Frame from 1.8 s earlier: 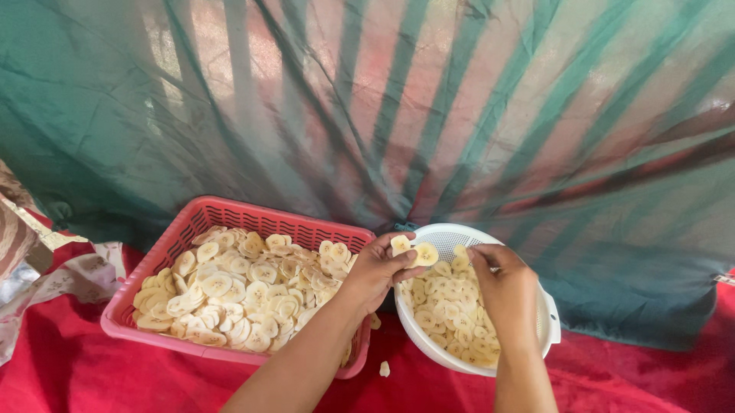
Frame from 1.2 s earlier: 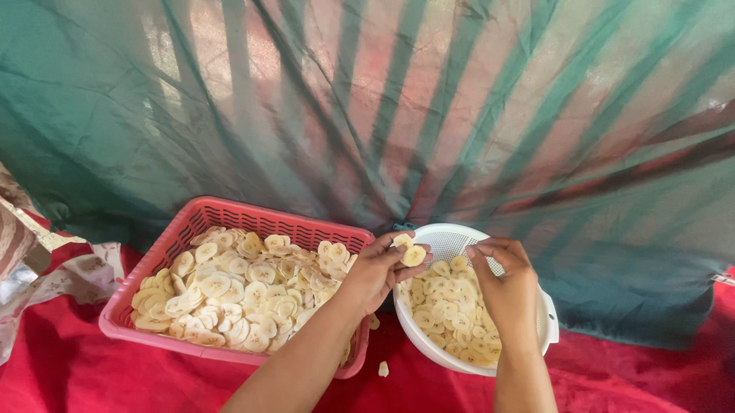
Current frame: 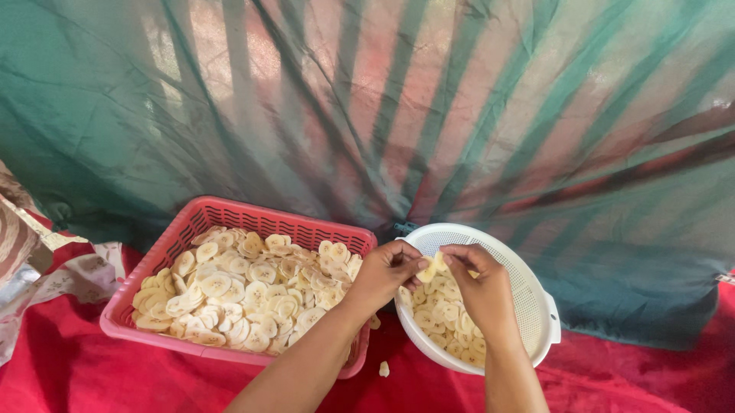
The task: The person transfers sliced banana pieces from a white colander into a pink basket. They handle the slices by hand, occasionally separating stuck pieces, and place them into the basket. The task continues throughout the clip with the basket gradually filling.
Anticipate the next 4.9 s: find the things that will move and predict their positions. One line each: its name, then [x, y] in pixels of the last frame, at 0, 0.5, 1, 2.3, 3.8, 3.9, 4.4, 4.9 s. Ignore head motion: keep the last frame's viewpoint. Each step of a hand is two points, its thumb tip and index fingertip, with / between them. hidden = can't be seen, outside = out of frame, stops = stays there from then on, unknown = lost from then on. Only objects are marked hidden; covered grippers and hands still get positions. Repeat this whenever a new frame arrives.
large clump of banana slices: hidden hidden hidden [335, 229] [387, 246] [388, 246] [405, 267] [405, 268]
left hand: [425, 262]/[422, 261] [429, 261]/[428, 262] [298, 269]/[319, 257] [326, 223]/[335, 219] [390, 256]/[396, 236] [391, 256]/[395, 235] [405, 275]/[411, 255] [406, 277]/[412, 256]
right hand: [445, 260]/[444, 250] [434, 265]/[430, 251] [462, 252]/[467, 250] [431, 264]/[429, 251] [439, 261]/[433, 249] [450, 252]/[447, 248] [431, 265]/[426, 254] [443, 266]/[437, 253]

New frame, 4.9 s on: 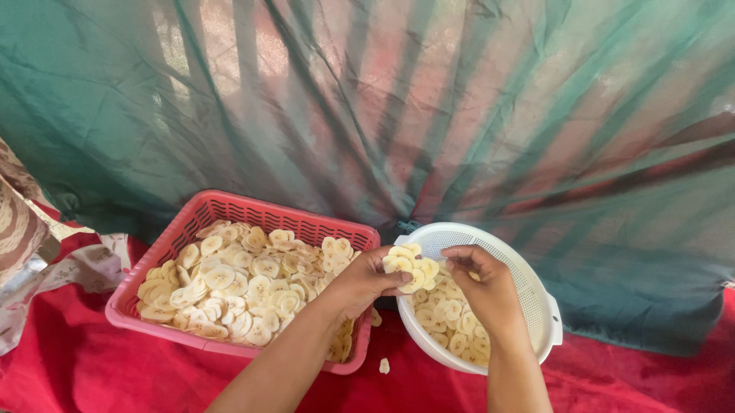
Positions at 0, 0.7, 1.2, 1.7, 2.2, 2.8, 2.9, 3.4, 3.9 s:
large clump of banana slices: [410, 267] [412, 278] [415, 275] [405, 260] [412, 261] [413, 289] [415, 289] [410, 270] [418, 282]
left hand: [411, 276]/[418, 255] [413, 284]/[423, 263] [409, 272]/[420, 262] [391, 255]/[408, 256] [389, 251]/[410, 250] [415, 284]/[425, 279] [415, 285]/[424, 280] [401, 280]/[417, 253] [411, 294]/[426, 268]
right hand: [448, 267]/[443, 253] [454, 261]/[452, 243] [476, 258]/[483, 243] [414, 280]/[409, 265] [442, 259]/[441, 250] [419, 273]/[417, 264] [420, 271]/[418, 265] [458, 254]/[463, 242] [418, 271]/[419, 263]

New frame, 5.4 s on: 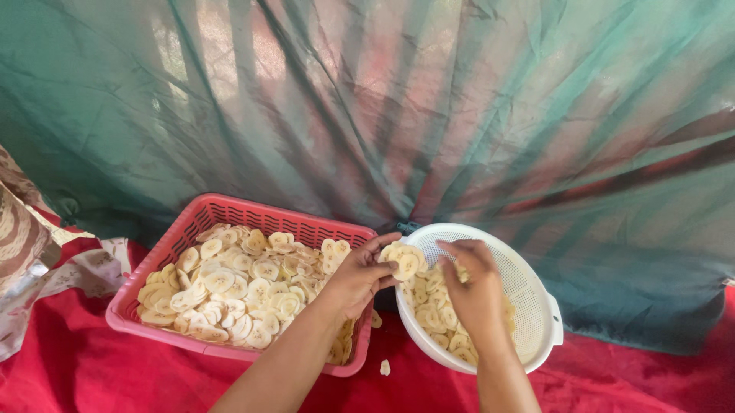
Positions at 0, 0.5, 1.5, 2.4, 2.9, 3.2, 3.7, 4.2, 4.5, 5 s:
large clump of banana slices: [402, 260] [403, 265] [403, 265] [405, 274] [402, 262] [396, 259] [398, 255] [398, 264] [393, 257] [390, 248]
left hand: [396, 266]/[400, 237] [398, 269]/[404, 240] [402, 276]/[403, 239] [409, 290]/[416, 248] [392, 267]/[399, 236] [392, 263]/[398, 237] [390, 260]/[396, 234] [399, 264]/[404, 241] [392, 258]/[397, 237] [377, 247]/[387, 229]
right hand: [440, 260]/[438, 240] [419, 276]/[427, 268] [480, 256]/[484, 250] [418, 274]/[423, 267] [464, 259]/[470, 250] [405, 285]/[398, 268] [471, 252]/[477, 243] [422, 275]/[419, 262] [432, 268]/[434, 259] [400, 302]/[405, 273]

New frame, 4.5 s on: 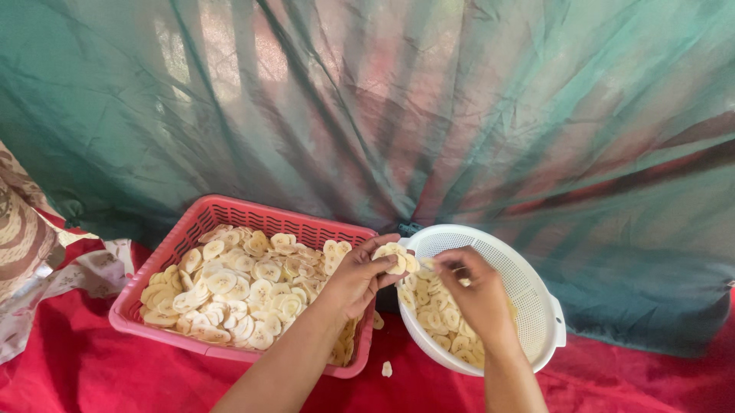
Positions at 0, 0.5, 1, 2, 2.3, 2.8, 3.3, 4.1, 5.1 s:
left hand: [393, 258]/[399, 238] [379, 247]/[388, 229] [381, 253]/[393, 232] [400, 274]/[404, 240] [399, 276]/[404, 242] [396, 272]/[404, 239] [394, 273]/[402, 236] [394, 253]/[398, 237] [403, 263]/[399, 235]
right hand: [434, 268]/[435, 260] [402, 302]/[407, 274] [448, 268]/[456, 263] [412, 277]/[413, 257] [412, 278]/[409, 262] [435, 266]/[434, 255] [416, 276]/[422, 263] [456, 258]/[459, 253] [426, 273]/[428, 262]

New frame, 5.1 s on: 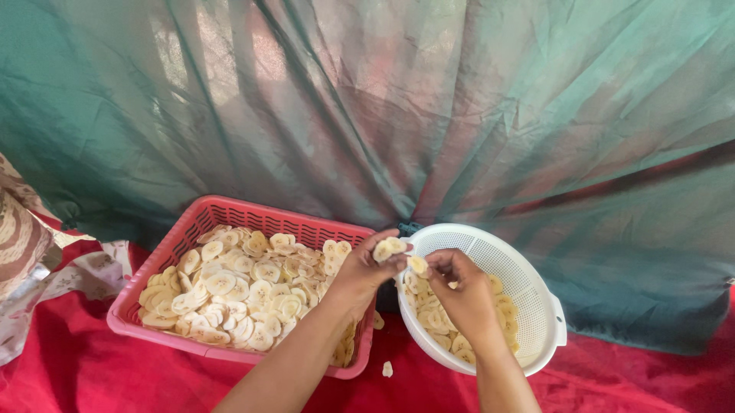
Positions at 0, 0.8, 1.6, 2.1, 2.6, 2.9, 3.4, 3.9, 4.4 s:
large clump of banana slices: [390, 249] [394, 253] [411, 260] [414, 274] [411, 273] [415, 274] [417, 277] hidden hidden
left hand: [402, 262]/[398, 233] [406, 264]/[403, 231] [401, 262]/[413, 237] [406, 275]/[418, 239] [406, 268]/[414, 240] [409, 270]/[418, 243] [408, 259]/[420, 242] [225, 233]/[220, 228] [207, 293]/[235, 266]
right hand: [425, 272]/[427, 261] [450, 266]/[451, 256] [468, 262]/[477, 255] [424, 276]/[421, 261] [473, 265]/[479, 258] [469, 266]/[470, 255] [425, 279]/[419, 264] [488, 265]/[489, 242] [487, 261]/[489, 243]

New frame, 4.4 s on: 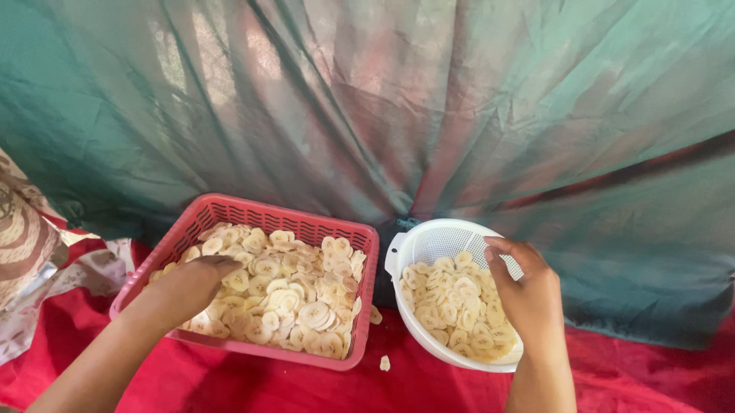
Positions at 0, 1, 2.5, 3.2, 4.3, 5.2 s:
stack of banana slices: hidden [425, 248] [423, 252] [428, 267] [434, 268] [425, 265]
left hand: [216, 285]/[243, 259] [430, 263]/[438, 232] [422, 258]/[435, 245] [425, 255]/[439, 259] [439, 272]/[445, 270] [424, 275]/[438, 256]
right hand: [490, 256]/[492, 239] [432, 257]/[439, 241] [439, 262]/[442, 248] [436, 268]/[433, 249] [450, 263]/[449, 252] [442, 264]/[443, 258]

